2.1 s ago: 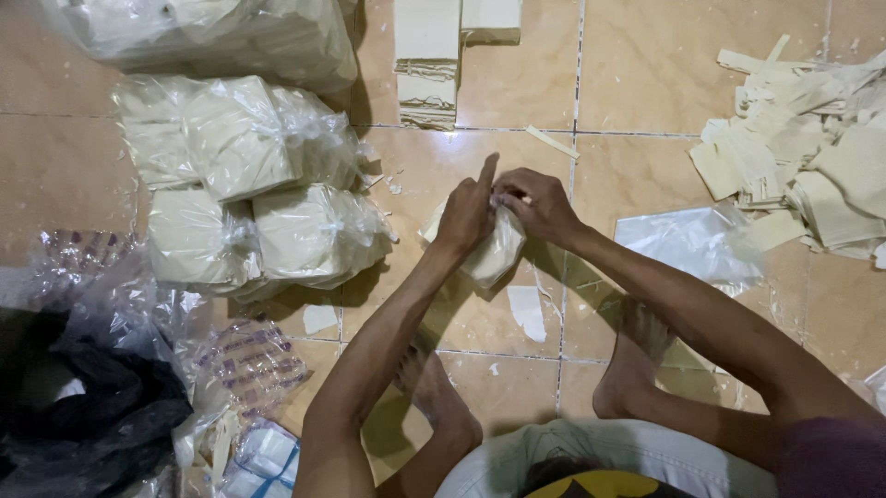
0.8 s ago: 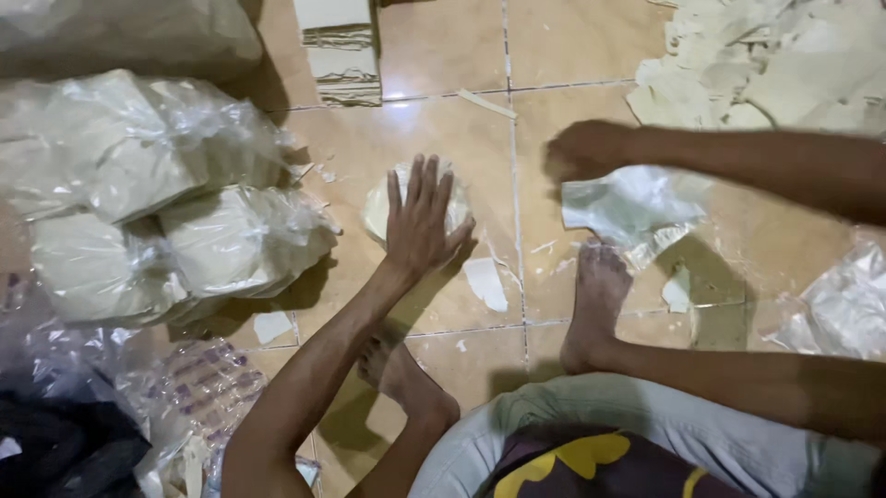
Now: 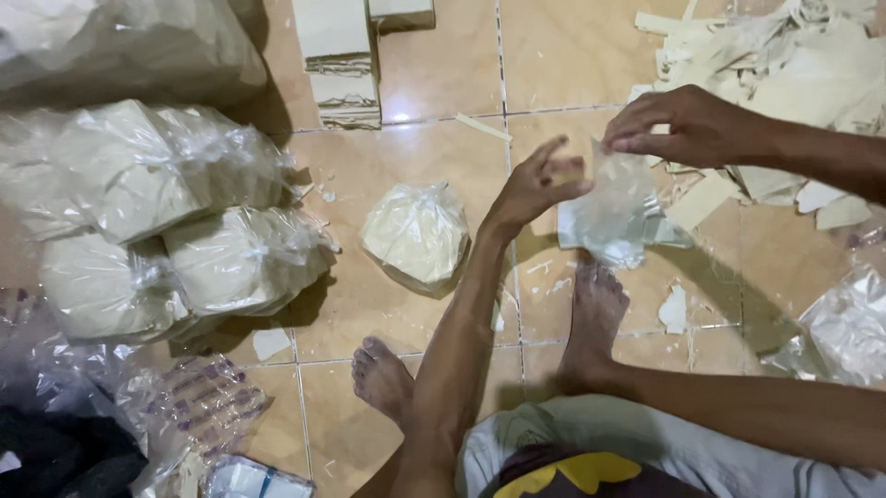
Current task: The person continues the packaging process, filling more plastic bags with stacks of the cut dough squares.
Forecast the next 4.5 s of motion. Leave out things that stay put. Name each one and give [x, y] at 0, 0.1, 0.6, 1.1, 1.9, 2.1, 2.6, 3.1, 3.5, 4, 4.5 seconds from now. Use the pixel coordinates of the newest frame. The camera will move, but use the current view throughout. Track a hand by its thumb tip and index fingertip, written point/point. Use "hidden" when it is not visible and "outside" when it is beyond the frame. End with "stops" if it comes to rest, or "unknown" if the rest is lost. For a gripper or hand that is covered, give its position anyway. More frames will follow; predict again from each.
clear plastic bag: [613, 201] [601, 185] [527, 147] [457, 106] [384, 168] [351, 161] [402, 170] [396, 161] [422, 112] [404, 104] [359, 63]
stack of dough squares: [401, 11] [401, 11] [401, 11] [401, 11] [401, 11] [401, 11] [401, 11] [401, 11] [401, 11] [401, 11] outside
left hand: [588, 190]/[566, 151] [554, 179]/[557, 167] [519, 172]/[521, 159] [447, 137]/[448, 116] [426, 128]/[431, 154] [380, 134]/[410, 153] [429, 163]/[412, 152] [371, 139]/[360, 157] [412, 145]/[425, 153] [374, 167]/[395, 140] [354, 151]/[367, 107]
right hand: [628, 156]/[608, 153] [611, 139]/[594, 138] [553, 110]/[549, 127] [523, 106]/[500, 103] [438, 150]/[438, 142] [439, 143]/[435, 131] [442, 135]/[437, 134] [459, 105]/[455, 110] [453, 175]/[413, 88] outside outside

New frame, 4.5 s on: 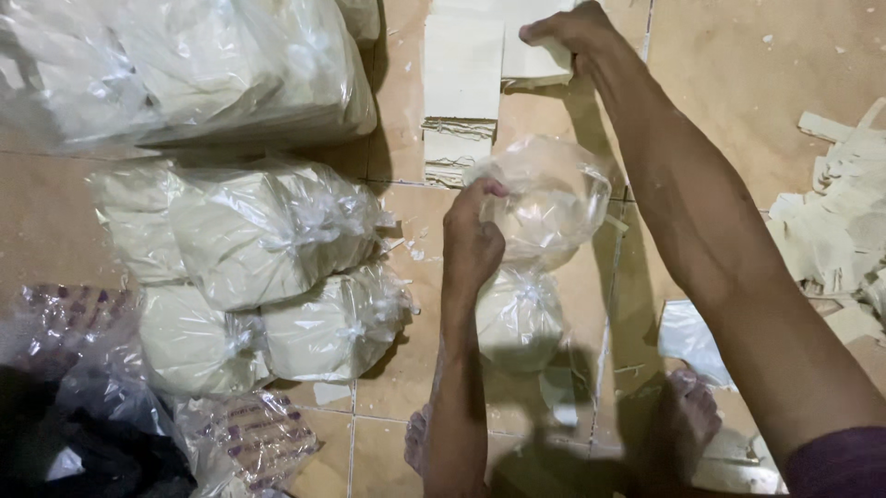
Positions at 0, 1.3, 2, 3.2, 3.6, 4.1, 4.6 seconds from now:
clear plastic bag: [543, 201] [593, 204] [658, 225] [548, 332] [544, 339] [562, 335] [525, 336]
stack of dough squares: [537, 48] [603, 174] [650, 176] [523, 314] [526, 331] [539, 344] [518, 337]
left hand: [477, 243]/[502, 202] [678, 261]/[730, 205] [644, 356]/[664, 336] [628, 286]/[622, 287] [606, 253]/[623, 241] [562, 251]/[555, 207] [540, 254]/[550, 212]
right hand: [517, 34]/[553, 32] [658, 200]/[736, 215] [633, 228]/[700, 200] [555, 307]/[561, 311] [538, 300]/[536, 299] [639, 276]/[626, 288] [568, 281]/[561, 264]

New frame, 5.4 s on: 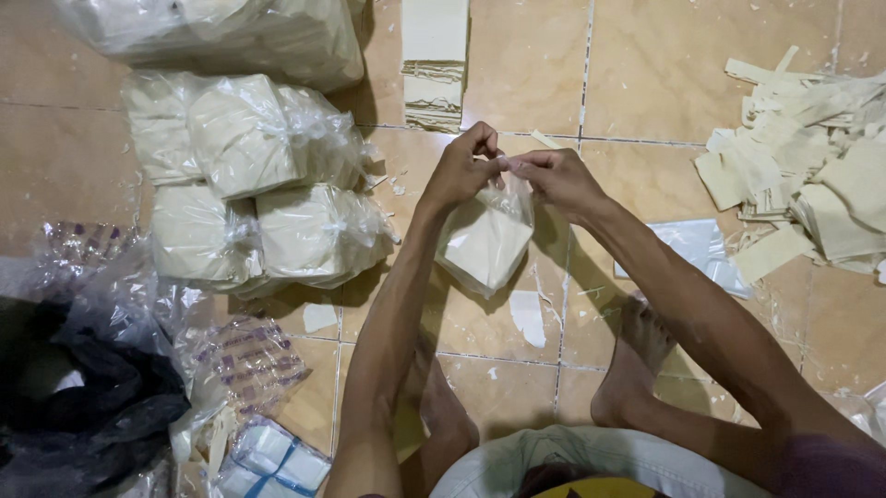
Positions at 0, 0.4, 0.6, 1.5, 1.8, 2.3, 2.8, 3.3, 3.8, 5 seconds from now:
clear plastic bag: [487, 235] [483, 236] [484, 243] [484, 243] [480, 253] [481, 255] [492, 252] [494, 250] [472, 238] [472, 238]
bundle of empty plastic bags: [685, 253] [685, 253] [685, 253] [685, 253] [685, 253] [685, 253] [685, 253] [685, 253] [654, 240] [605, 209]
left hand: [506, 170]/[496, 157] [493, 141]/[499, 175] [490, 148]/[520, 205] [488, 192]/[495, 194] [484, 196]/[499, 184] [502, 201]/[499, 176] [495, 210]/[499, 202] [488, 204]/[485, 203] [609, 200]/[607, 189] [606, 167]/[586, 176]
right hand: [512, 177]/[509, 174] [522, 178]/[519, 178] [523, 186]/[515, 189] [511, 196]/[509, 197] [501, 217]/[503, 213] [506, 201]/[503, 198] [506, 207]/[505, 212] [547, 213]/[550, 203] [652, 215]/[668, 220] [619, 202]/[624, 185]

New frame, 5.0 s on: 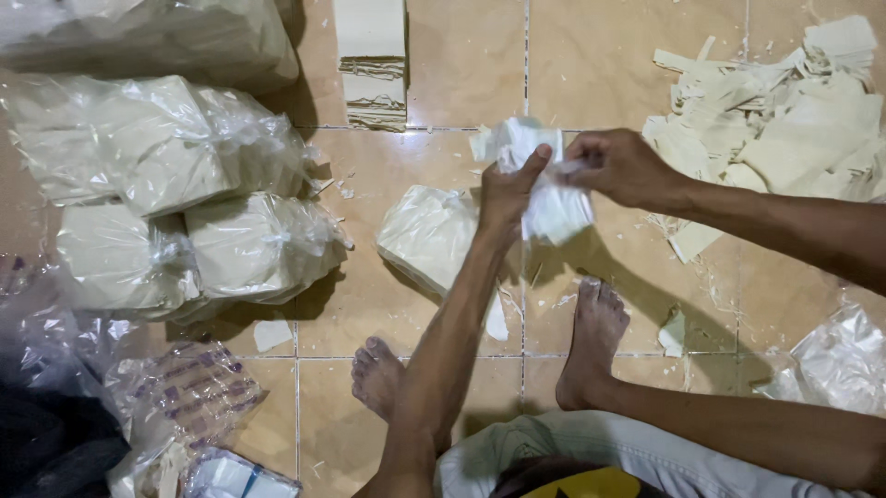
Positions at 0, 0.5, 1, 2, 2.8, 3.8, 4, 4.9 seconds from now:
clear plastic bag: [533, 173] [523, 164] [504, 158] [499, 169] [476, 140] [438, 136] [432, 132] [407, 125]
bundle of empty plastic bags: [551, 196] [605, 129] [618, 153] [640, 143] stops
left hand: [548, 155]/[531, 165] [555, 164]/[535, 180] [507, 159]/[505, 169] [513, 169]/[500, 167] [491, 144]/[468, 115] [389, 158]/[397, 166] [379, 167]/[403, 159] [354, 175]/[385, 155]
right hand: [564, 189]/[567, 172] [554, 181]/[548, 166] [686, 153]/[694, 152] [588, 147]/[597, 124] [503, 143]/[498, 139] [443, 43]/[459, 59] [376, 12]/[409, 30] [358, 25]/[371, 4]

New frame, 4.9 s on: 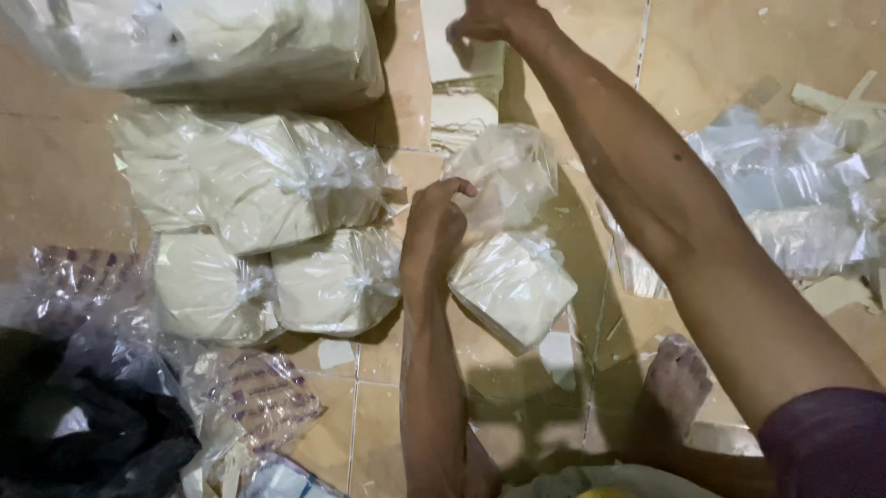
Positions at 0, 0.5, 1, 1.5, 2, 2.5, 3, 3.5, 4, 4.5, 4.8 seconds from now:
clear plastic bag: [505, 177] [473, 170] [472, 178] [465, 169] [486, 156] [494, 164] [507, 161] [622, 113] [646, 140] [617, 140] [574, 301]
stack of dough squares: [464, 44] [467, 45] [462, 48] [573, 129] [576, 151] [572, 157] [671, 115] [625, 180] [640, 118] [611, 129] [547, 303]
left hand: [443, 226]/[476, 205] [415, 220]/[449, 196] [420, 220]/[448, 203] [416, 230]/[440, 197] [435, 212]/[460, 161] [441, 205]/[474, 155] [455, 201]/[492, 153] [588, 224]/[663, 116] [626, 256]/[617, 206] [707, 225]/[815, 182] [655, 154]/[656, 158]
right hand: [459, 56]/[475, 32] [458, 58]/[468, 29] [406, 159]/[412, 118] [582, 131]/[628, 106] [577, 166]/[584, 147] [573, 173]/[582, 154] [658, 150]/[680, 102] [584, 228]/[618, 181] [666, 132]/[639, 130] [669, 182]/[669, 172] [583, 268]/[595, 262]

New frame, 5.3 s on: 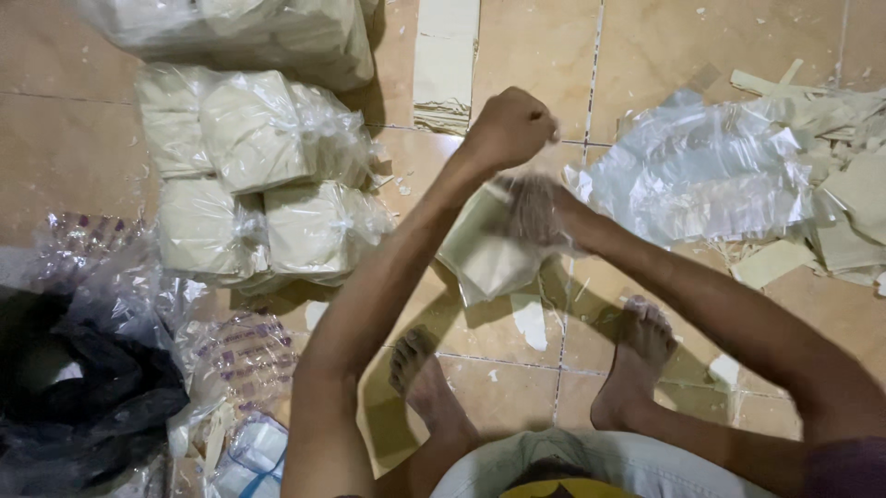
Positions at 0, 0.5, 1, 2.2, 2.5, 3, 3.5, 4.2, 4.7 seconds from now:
clear plastic bag: [505, 235] [526, 236] [498, 231] [494, 235] [496, 231] [489, 241] [498, 242] [505, 245] [507, 246]
stack of dough squares: [491, 246] [508, 257] [496, 249] [493, 246] [495, 243] [488, 250] [496, 252] [503, 255] [505, 256]
left hand: [546, 133]/[534, 141] [536, 156]/[517, 122] [515, 162]/[528, 130] [516, 166]/[511, 151] [500, 147]/[501, 157] [491, 195]/[492, 219] [500, 176]/[509, 189] [510, 198]/[505, 180] [503, 196]/[506, 187]
right hand: [517, 204]/[494, 204] [598, 165]/[592, 183] [529, 175]/[525, 167] [521, 179]/[519, 176] [541, 174]/[537, 174] [525, 199]/[514, 193] [528, 203]/[526, 187] [527, 192]/[529, 185] [521, 199]/[516, 204]

